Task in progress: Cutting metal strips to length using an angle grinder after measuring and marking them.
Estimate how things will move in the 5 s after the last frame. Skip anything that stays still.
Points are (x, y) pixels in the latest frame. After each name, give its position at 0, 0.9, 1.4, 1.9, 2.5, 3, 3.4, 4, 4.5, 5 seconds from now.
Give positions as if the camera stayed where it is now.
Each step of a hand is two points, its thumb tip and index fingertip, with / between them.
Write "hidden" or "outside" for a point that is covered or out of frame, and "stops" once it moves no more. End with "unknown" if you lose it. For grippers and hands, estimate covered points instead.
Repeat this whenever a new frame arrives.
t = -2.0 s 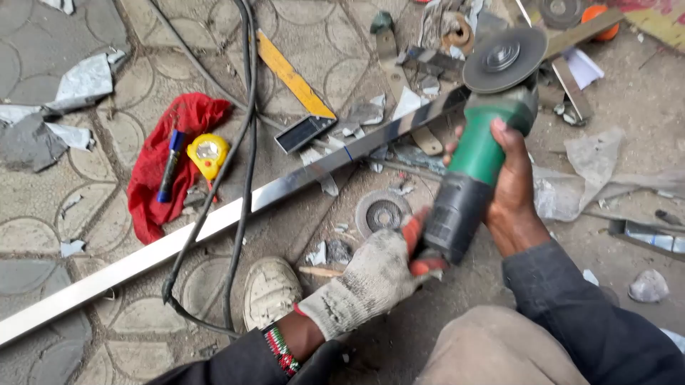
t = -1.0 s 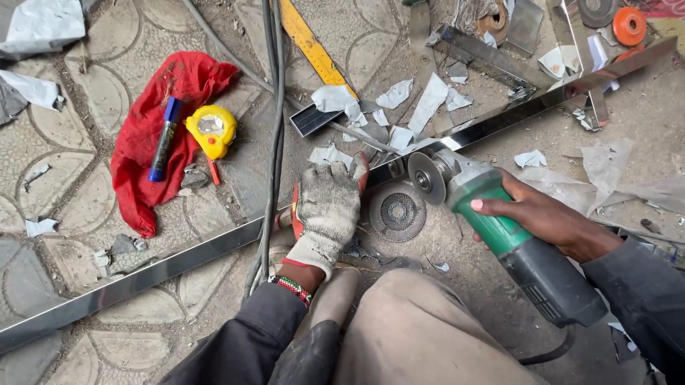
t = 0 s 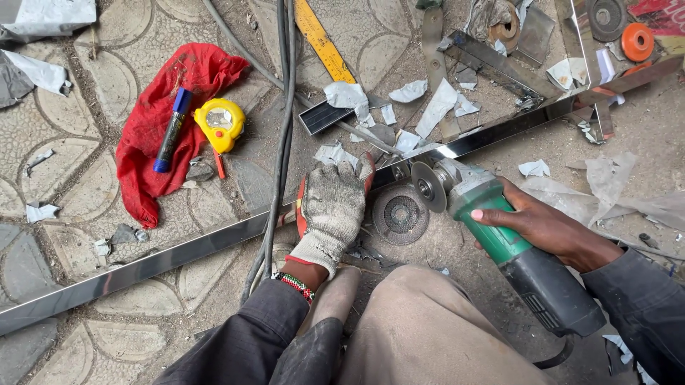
green angle grinder: (501, 235) (498, 230) (494, 228) (488, 223) (485, 226) (494, 228) (528, 249) (504, 254) (499, 245) (492, 233)
long shiny square metal tube: (337, 192) (336, 191) (330, 196) (327, 197) (325, 197) (328, 195) (345, 196) (337, 202) (331, 208) (329, 210)
left hand: (338, 182)/(356, 152) (317, 176)/(348, 151) (314, 173)/(329, 149) (306, 176)/(322, 150) (310, 178)/(331, 158) (325, 175)/(347, 152) (347, 197)/(365, 161) (365, 218)/(363, 173) stops
right hand: (478, 210)/(480, 173) (473, 206)/(484, 165) (470, 204)/(495, 160) (464, 196)/(477, 157) (462, 201)/(493, 163) (470, 205)/(487, 164) (512, 221)/(529, 179) (488, 230)/(500, 191) (480, 218)/(484, 187) (470, 204)/(471, 184)

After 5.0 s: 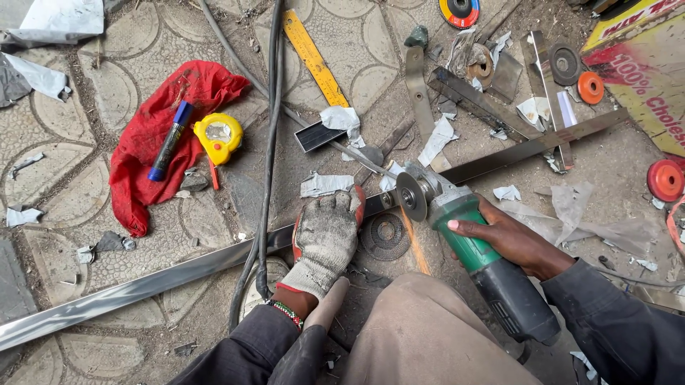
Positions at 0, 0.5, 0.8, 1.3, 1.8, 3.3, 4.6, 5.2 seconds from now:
green angle grinder: (474, 246) (472, 243) (473, 250) (469, 243) (509, 269) (476, 251) (476, 258) (473, 250)
left hand: (352, 227)/(354, 190) (351, 224)/(353, 190) (353, 228)/(353, 189) (352, 226)/(353, 191) (358, 210)/(366, 200) (356, 226)/(354, 188) (356, 214)/(352, 199) (361, 227)/(355, 199)
right hand: (455, 218)/(455, 200) (454, 216)/(456, 192) (458, 225)/(458, 198) (467, 222)/(472, 194) (502, 242)/(504, 203) (457, 226)/(456, 204) (458, 237)/(476, 203) (461, 229)/(464, 199)

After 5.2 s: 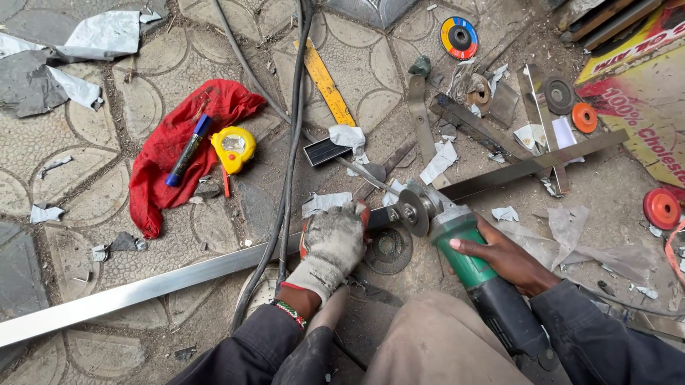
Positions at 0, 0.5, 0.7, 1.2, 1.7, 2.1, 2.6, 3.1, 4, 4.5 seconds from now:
green angle grinder: (472, 265) (516, 287) (506, 296) (485, 289) (479, 281) (475, 269) (471, 262) (472, 271) (503, 227) (520, 231)
long shiny square metal tube: (319, 233) (328, 246) (330, 237) (329, 232) (327, 235) (323, 237) (320, 237) (319, 238) (245, 258) (245, 258)
left hand: (364, 239)/(359, 213) (352, 239)/(361, 225) (365, 244)/(361, 216) (355, 244)/(356, 215) (353, 244)/(355, 217) (353, 245)/(357, 217) (354, 245)/(357, 212) (354, 246)/(356, 215) (528, 274)/(490, 237) (516, 266)/(488, 253)
right hand: (460, 244)/(464, 217) (505, 260)/(517, 225) (498, 267)/(514, 234) (478, 262)/(488, 234) (472, 259)/(477, 231) (469, 248)/(470, 222) (465, 242)/(468, 219) (464, 250)/(470, 224) (515, 216)/(498, 201) (468, 312)/(505, 277)

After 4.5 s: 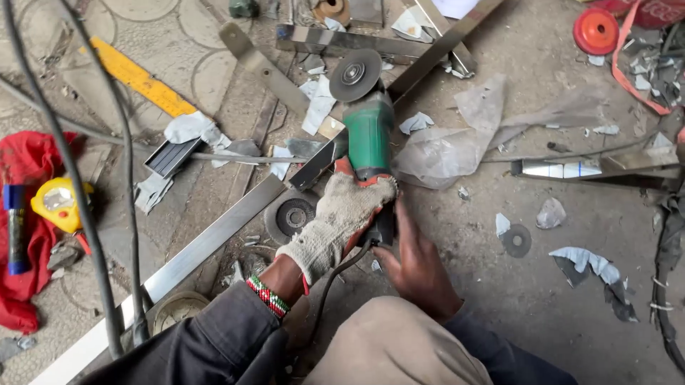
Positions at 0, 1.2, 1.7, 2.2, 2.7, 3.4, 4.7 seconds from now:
green angle grinder: (369, 144) (464, 241) (459, 245) (446, 223) stops
long shiny square metal tube: (161, 283) (176, 259) (238, 156) (216, 243) stops
yellow tape measure: (61, 203) (61, 203) (61, 203) (61, 203) (53, 197) (40, 175) outside
black and blue marker pen: (16, 229) (16, 229) (16, 229) (16, 229) (16, 229) (16, 229) outside
blue marker cap: (14, 197) (14, 197) (14, 197) (14, 197) (14, 197) (14, 197) outside
left hand: (391, 183)/(369, 180) (219, 263)/(211, 231) (334, 106)/(316, 88) (131, 264)/(116, 253) (70, 233)/(51, 221) (79, 195)/(28, 165) outside
right hand: (376, 250)/(399, 196) (444, 262)/(459, 252) (445, 288)/(457, 269) (321, 201)/(308, 198) (112, 209)/(41, 190) outside/(47, 177) outside

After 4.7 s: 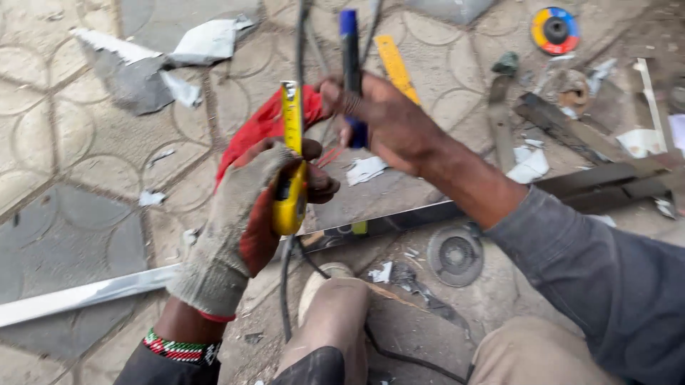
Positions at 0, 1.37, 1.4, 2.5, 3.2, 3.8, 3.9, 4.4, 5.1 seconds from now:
yellow tape measure: (289, 199) (361, 258) (359, 258) (303, 251) (461, 260) (457, 237) (470, 240) (477, 261) (427, 277)
black and blue marker pen: (352, 80) (583, 193) (582, 194) (453, 208) (651, 174) (474, 200) (473, 198) (457, 179) (454, 208)
blue marker cap: (358, 134) (556, 216) (556, 216) hidden (647, 215) (493, 243) (483, 237) (482, 209) (512, 137)
left hand: (297, 152)/(316, 149) (347, 259)/(373, 218) (346, 259)/(372, 220) (332, 227)/(335, 228) (481, 234)/(478, 217) (487, 169)/(492, 156) (494, 179)/(494, 161) (500, 179)/(489, 187) (476, 201)/(493, 208)
right hand: (323, 97)/(323, 94) (566, 186)/(570, 190) (567, 186)/(571, 190) (469, 198)/(466, 211) (615, 207)/(621, 182) (497, 232)/(467, 241) (494, 226)/(473, 251) (495, 219)/(499, 234) (537, 145)/(505, 131)

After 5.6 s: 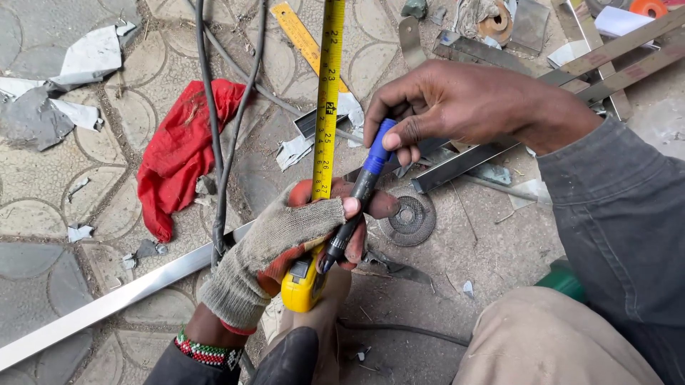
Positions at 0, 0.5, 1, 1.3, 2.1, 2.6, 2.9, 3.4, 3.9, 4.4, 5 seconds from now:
long shiny square metal tube: (332, 187) (332, 187) (332, 187) (332, 187) (332, 187) (339, 190) (328, 188) (319, 186) (317, 186) (320, 186) (323, 184)
yellow tape measure: (304, 280) (293, 278) (262, 291) (245, 277) (254, 272) (261, 267) (266, 269) (273, 264) (268, 263) stops
black and blue marker pen: (359, 198) (423, 129) (458, 118) (474, 118) (497, 104) (508, 124) (498, 94) (433, 93) (437, 104) (439, 115) (434, 125)
blue marker cap: (383, 139) (451, 120) (486, 125) (498, 134) (520, 120) (550, 126) (540, 84) (477, 89) (470, 88) (466, 96) (456, 107)
left hand: (361, 203)/(372, 219) (343, 203)/(382, 207) (298, 247)/(320, 236) (259, 213)/(279, 222) unknown
right hand: (386, 144)/(368, 145) (434, 87)/(415, 99) (474, 87)/(466, 103) (509, 100)/(482, 117) (535, 90)/(517, 113) (540, 109)/(543, 106) (536, 83)/(535, 72) (467, 84)/(447, 75) (434, 101)/(442, 98) (409, 128)/(418, 127) (403, 142)/(406, 138)

